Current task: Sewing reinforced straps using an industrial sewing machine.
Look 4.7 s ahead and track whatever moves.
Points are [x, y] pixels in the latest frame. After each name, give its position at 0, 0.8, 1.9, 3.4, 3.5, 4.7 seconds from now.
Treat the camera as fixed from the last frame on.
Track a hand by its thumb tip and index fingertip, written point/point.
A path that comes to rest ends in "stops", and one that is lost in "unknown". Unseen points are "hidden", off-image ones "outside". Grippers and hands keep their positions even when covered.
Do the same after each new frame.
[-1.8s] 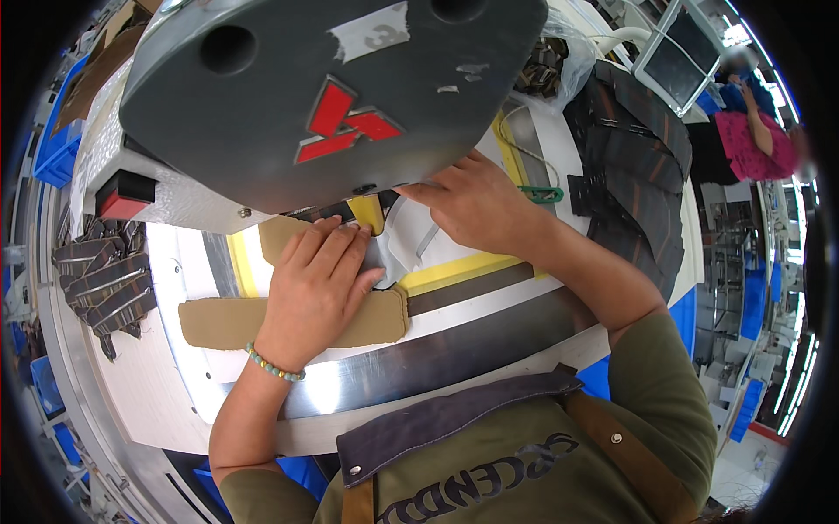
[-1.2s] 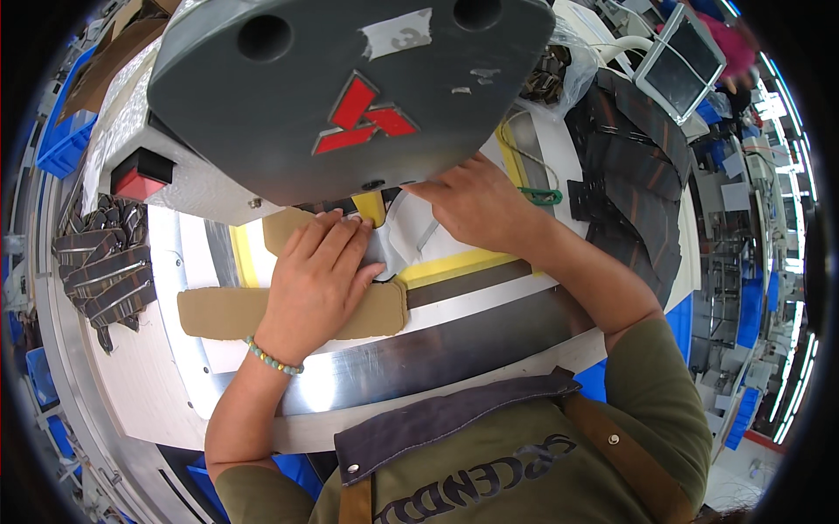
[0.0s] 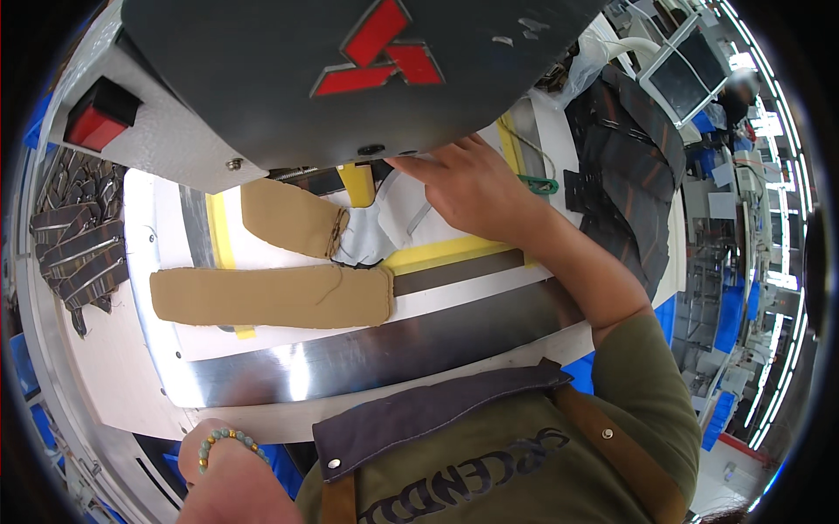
sewn plaid strap assembly with tan and grey backing: [367, 216] [369, 210] [361, 217] [354, 277] [353, 276] [680, 302]
green thread snips: [534, 185] [534, 185] hidden [423, 201] [418, 203] [543, 177]
right hand: [428, 182]/[394, 158] [429, 191]/[398, 164] [424, 202]/[389, 179] [411, 223]/[396, 199] [409, 223]/[397, 199] [723, 319]/[723, 300]

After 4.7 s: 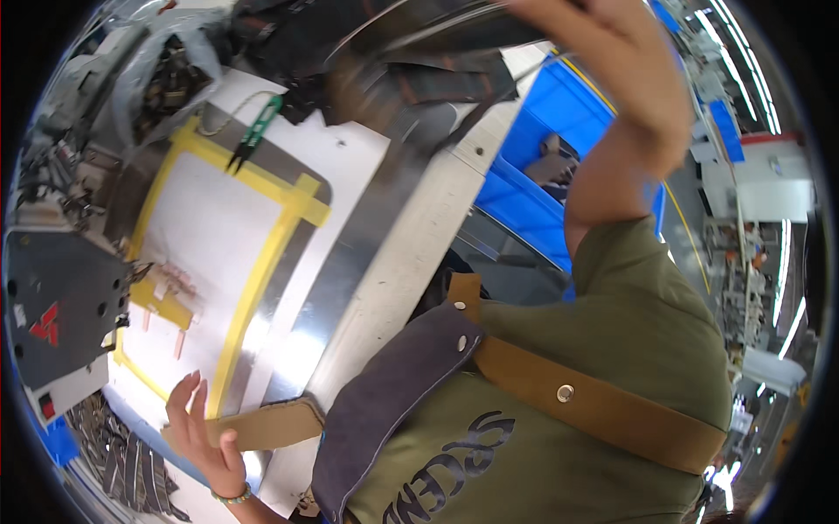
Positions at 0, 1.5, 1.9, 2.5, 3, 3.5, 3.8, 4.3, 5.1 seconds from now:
tan backing strip: [262, 427] [231, 392] [228, 392] [226, 393] [224, 395] [218, 398] [213, 393] [172, 382] [163, 357]
left hand: [231, 428]/[196, 379] [231, 359]/[204, 349] [226, 361]/[203, 352] [228, 361]/[205, 353] [226, 359]/[202, 346] [221, 360]/[212, 354] [195, 386]/[190, 384] [163, 366]/[159, 361] [162, 319]/[163, 314]
right hand: [500, 12]/outside [229, 338]/[218, 326] [228, 338]/[218, 325] [229, 337]/[219, 325] [233, 339]/[223, 328] [237, 362]/[230, 348] [197, 315]/[194, 305] [215, 278]/[176, 256] [189, 235]/[179, 234]

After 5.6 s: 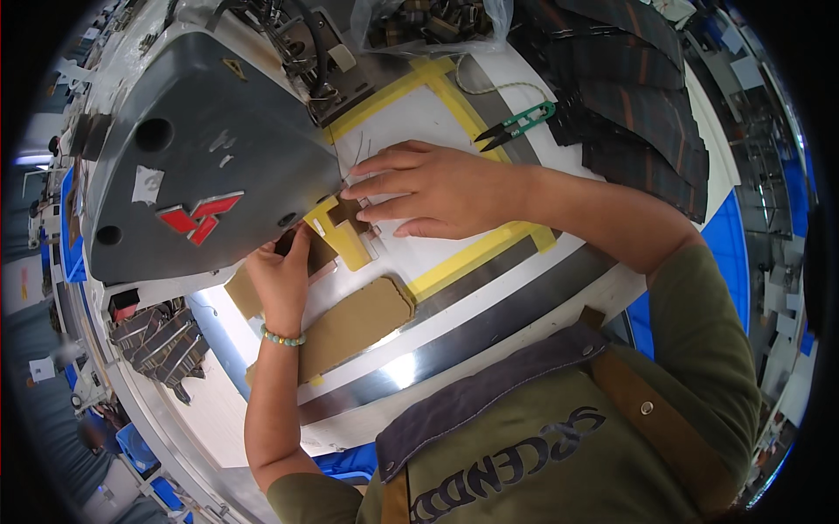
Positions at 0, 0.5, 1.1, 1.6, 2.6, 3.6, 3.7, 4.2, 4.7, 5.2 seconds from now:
dark plaid fabric strip: hidden hidden hidden [176, 350] [386, 406] [396, 395] [397, 392] [403, 409] [406, 416] [420, 412]
dark plaid fabric strip: hidden hidden hidden hidden hidden [158, 307] [159, 305] [102, 383] [111, 338] [191, 348]
left hand: [299, 226]/[301, 218] [246, 286]/[231, 267] [341, 314]/[306, 267] [184, 356]/[171, 340] [228, 349]/[215, 329] [128, 345]/[132, 352] [129, 336]/[129, 344] [62, 405]/[63, 408] [76, 395]/[79, 403] [187, 369]/[196, 373]
right hand: [402, 233]/[376, 220] [405, 246]/[374, 231] [404, 242]/[376, 228] [419, 234]/[384, 219] [446, 373]/[433, 364] [459, 373]/[443, 366] [461, 371]/[445, 364] [462, 383]/[447, 377] [466, 397]/[449, 389] [479, 392]/[460, 384]

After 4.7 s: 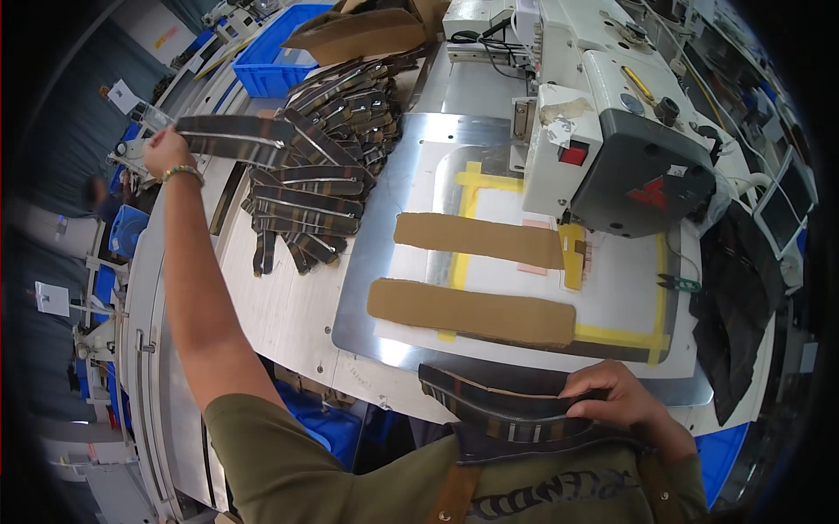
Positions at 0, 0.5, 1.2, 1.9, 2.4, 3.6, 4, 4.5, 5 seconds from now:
dark plaid fabric strip: [505, 411] [519, 415] [534, 409] [525, 423] [517, 369] [508, 242] [517, 240] [513, 238] [512, 236]
dark plaid fabric strip: [236, 138] [296, 219] [308, 182] [308, 182] [308, 182] [308, 182] [308, 182] hidden hidden
left hand: [159, 131]/[151, 140] [277, 229]/[275, 240] [512, 369]/[515, 321] [507, 420]/[509, 407] [503, 351]/[501, 343] [497, 226]/[496, 217] [511, 263]/[524, 235] [518, 289]/[531, 248] [507, 286]/[527, 246]
right hand: [568, 419]/[558, 408] [577, 421]/[567, 408] [578, 408]/[566, 394] [573, 432]/[556, 402] [557, 359]/[553, 332] [584, 293]/[573, 269] [579, 300]/[569, 271] stops

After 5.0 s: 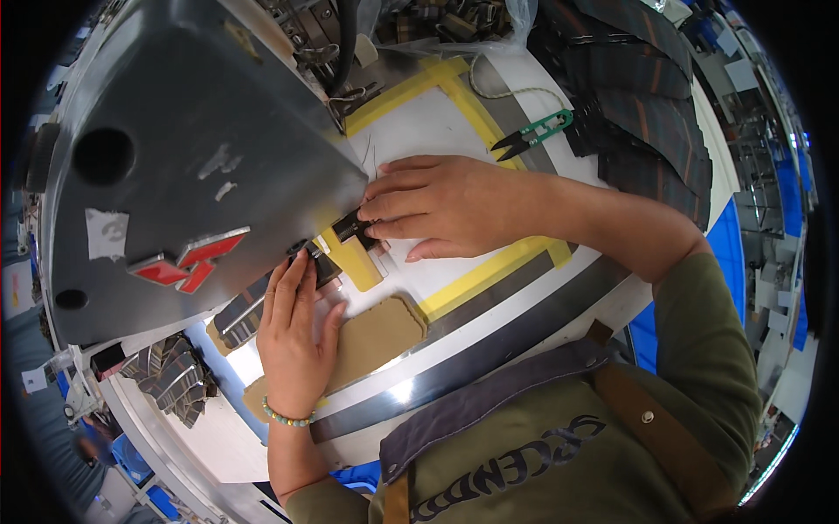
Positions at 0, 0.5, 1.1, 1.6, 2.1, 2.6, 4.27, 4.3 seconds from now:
left hand: [331, 307]/[309, 260] [333, 306]/[313, 253] [343, 312]/[314, 253] [345, 312]/[321, 260] [343, 316]/[320, 261] [345, 316]/[320, 262] stops
right hand: [413, 259]/[377, 234] [413, 259]/[368, 225] [414, 259]/[375, 235] [417, 263]/[382, 238] [410, 252]/[372, 216] [404, 262]/[365, 225] stops

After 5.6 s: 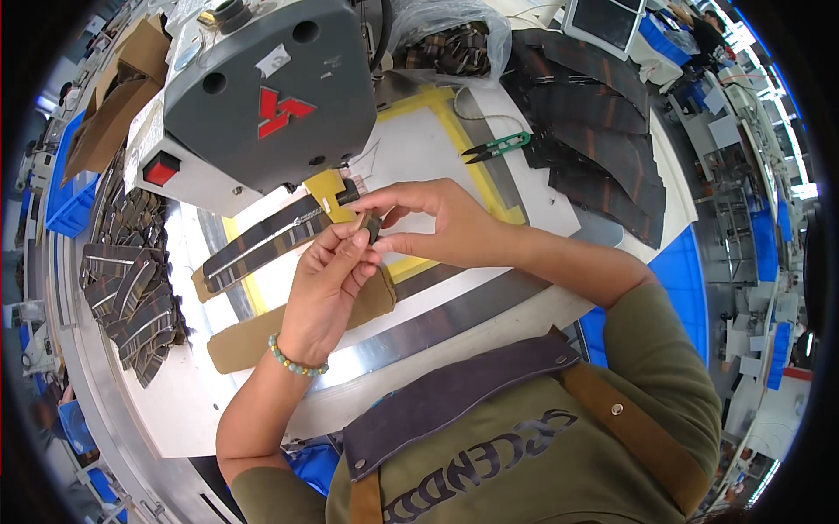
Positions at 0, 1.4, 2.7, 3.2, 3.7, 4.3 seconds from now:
dark plaid fabric strip: [266, 242] [265, 234] [268, 234] [264, 222] [268, 219] [276, 223]
small plaid fabric loop: [370, 227] [344, 198] [349, 196] [352, 178] [350, 176] [346, 194]
left hand: [352, 234]/[366, 229] [346, 256]/[341, 204] [334, 250]/[335, 200] [342, 227]/[336, 183] [341, 229]/[337, 186] [332, 251]/[330, 206]
right hand: [381, 247]/[353, 207] [371, 205]/[362, 199] [381, 198]/[364, 163] [380, 177]/[368, 146] [386, 177]/[369, 152] [581, 114]/[584, 100]

